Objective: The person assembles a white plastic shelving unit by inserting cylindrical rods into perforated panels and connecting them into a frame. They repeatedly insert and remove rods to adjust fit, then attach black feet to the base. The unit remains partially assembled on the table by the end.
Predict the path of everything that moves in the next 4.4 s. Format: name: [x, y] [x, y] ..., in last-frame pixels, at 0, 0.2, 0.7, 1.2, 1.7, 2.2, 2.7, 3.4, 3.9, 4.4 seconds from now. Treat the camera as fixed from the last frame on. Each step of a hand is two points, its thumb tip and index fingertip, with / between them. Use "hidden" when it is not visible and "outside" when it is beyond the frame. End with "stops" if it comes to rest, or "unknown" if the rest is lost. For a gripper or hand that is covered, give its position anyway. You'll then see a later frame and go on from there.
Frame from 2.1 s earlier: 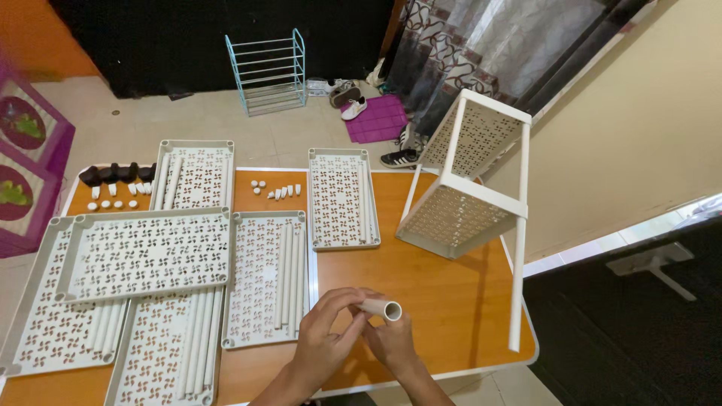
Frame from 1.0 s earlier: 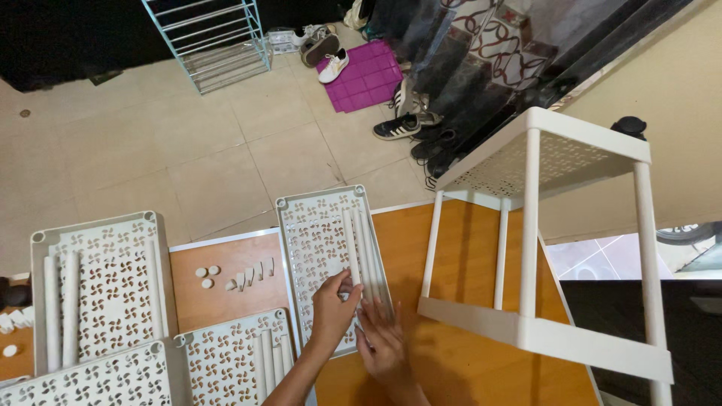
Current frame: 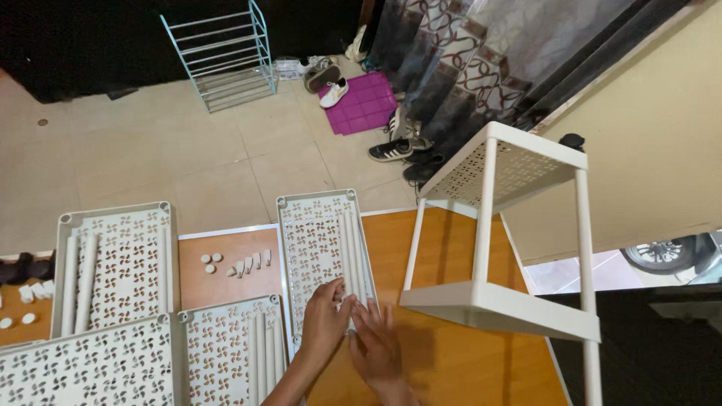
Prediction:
white plastic rod: [592, 377] [592, 377] [592, 377] [592, 377] [592, 377] [592, 377] [570, 385] [538, 396] outside outside
left hand: [353, 295]/[341, 278] [351, 325]/[339, 303] outside outside outside outside outside/[576, 373] [566, 372]/[538, 360] [535, 342]/[554, 380] [528, 346]/[559, 372]
right hand: [353, 333]/[354, 310] [356, 358]/[359, 331] outside outside outside outside [576, 374]/[585, 339] [541, 332]/[548, 307] stops

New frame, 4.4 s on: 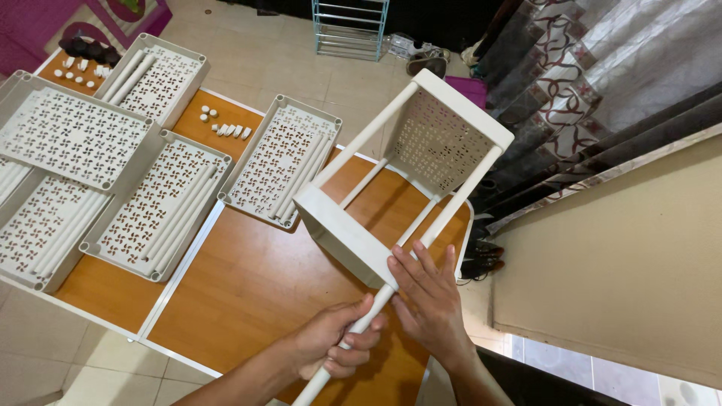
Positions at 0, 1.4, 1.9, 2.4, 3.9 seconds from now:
white plastic rod: [341, 350] [322, 368] [331, 373] [321, 375] outside
white two-tier plastic shelf frame: [400, 184] [376, 192] [373, 198] [373, 202] [353, 210]
left hand: [366, 294]/[373, 328] [366, 278]/[362, 303] [374, 281]/[376, 310] [373, 282]/[374, 311] outside
right hand: [395, 296]/[391, 260] [384, 294]/[377, 262] [389, 295]/[378, 264] [386, 295]/[376, 266] outside

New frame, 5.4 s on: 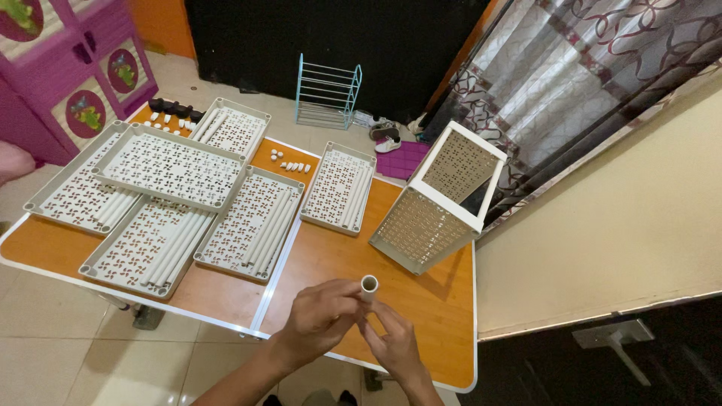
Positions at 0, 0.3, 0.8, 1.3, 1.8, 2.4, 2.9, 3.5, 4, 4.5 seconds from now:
white plastic rod: [367, 295] [361, 291] [348, 232] [362, 186] [362, 193] [363, 194] [357, 194] stops
left hand: [368, 308]/[357, 306] [361, 300]/[349, 294] [351, 257]/[344, 238] [361, 205]/[357, 195] [360, 208]/[356, 204] [362, 208]/[357, 204] [369, 215]/[367, 213] [404, 282]/[403, 275] [446, 276]/[448, 264] [481, 250]/[485, 228]
right hand: [362, 322]/[366, 302] [359, 313]/[358, 297] [342, 290]/[354, 264] [349, 239]/[357, 217] [347, 240]/[355, 223] [348, 239]/[356, 223] [365, 243]/[370, 220] [407, 295]/[420, 271] [453, 284]/[465, 262] [486, 251]/[491, 229]

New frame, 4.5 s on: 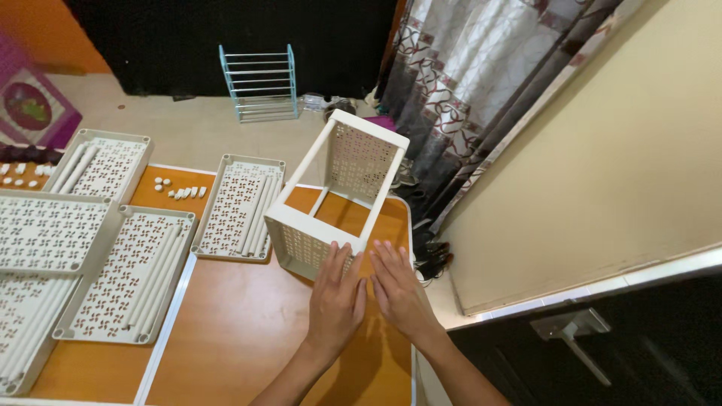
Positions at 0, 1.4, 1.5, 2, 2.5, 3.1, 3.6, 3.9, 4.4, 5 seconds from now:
white two-tier plastic shelf frame: [336, 197] [337, 233] [336, 241] [335, 264] stops
left hand: [362, 282]/[359, 254] [325, 328]/[318, 300] [319, 337]/[312, 310] [296, 369]/[288, 341] [287, 379]/[294, 350] [289, 384]/[297, 352] [294, 372]/[299, 352] [292, 371]/[298, 352] [287, 374]/[294, 351] [281, 363]/[276, 331]
right hand: [373, 277]/[373, 250] [338, 310]/[325, 295] [331, 322]/[317, 306] [311, 353]/[297, 335] [306, 359]/[295, 339] [337, 343]/[315, 339] [312, 352]/[314, 342] [314, 352]/[323, 340] [311, 361]/[327, 341] [307, 340]/[298, 305]

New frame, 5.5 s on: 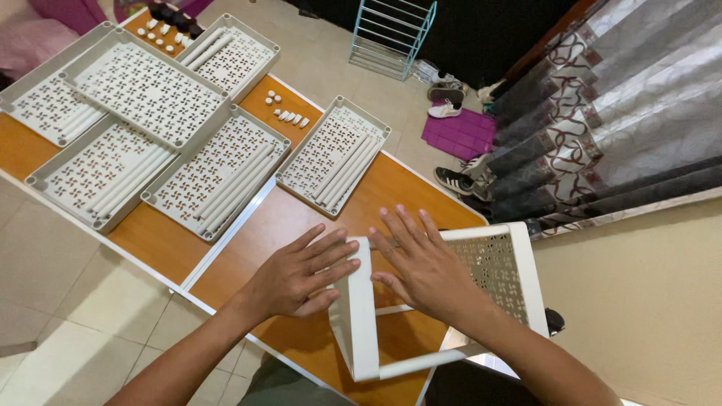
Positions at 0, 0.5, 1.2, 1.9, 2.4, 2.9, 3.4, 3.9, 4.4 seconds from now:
white two-tier plastic shelf frame: [440, 299] [432, 285] [424, 266] [411, 259] stops
left hand: [338, 291]/[357, 261] [339, 294]/[366, 273] [337, 286]/[355, 261] [322, 259]/[344, 253] [324, 263]/[345, 257] [325, 265]/[346, 259] [324, 263]/[345, 258] [323, 267]/[344, 262] [320, 272]/[342, 268]
right hand: [374, 278]/[372, 231] [376, 256]/[367, 221] [370, 248]/[362, 228] [367, 244]/[363, 236] [360, 249]/[370, 242] [356, 251]/[368, 242] [359, 246]/[368, 245] [358, 249]/[370, 247] [351, 255]/[377, 249]

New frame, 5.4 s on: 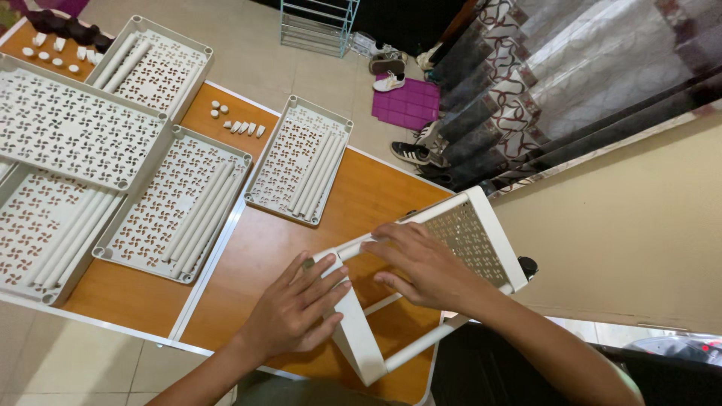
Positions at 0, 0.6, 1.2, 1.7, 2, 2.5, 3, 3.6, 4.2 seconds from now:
white two-tier plastic shelf frame: [415, 282] [431, 291] [427, 279] [434, 281] [427, 276] [418, 257] [402, 242] [400, 247] [396, 255]
left hand: [340, 313]/[347, 283] [350, 321]/[356, 290] [398, 379]/[389, 356] [402, 372]/[393, 353] [391, 346]/[384, 327] [371, 294]/[365, 274] [356, 263]/[349, 243] [355, 263]/[349, 245] [364, 290]/[363, 265]
right hand: [378, 280]/[368, 247] [429, 375]/[420, 328] [461, 325]/[447, 313] [471, 317]/[453, 308] [464, 299]/[446, 289] [426, 297]/[427, 277] [340, 353]/[340, 308] [339, 350]/[347, 325] [344, 358]/[345, 339]

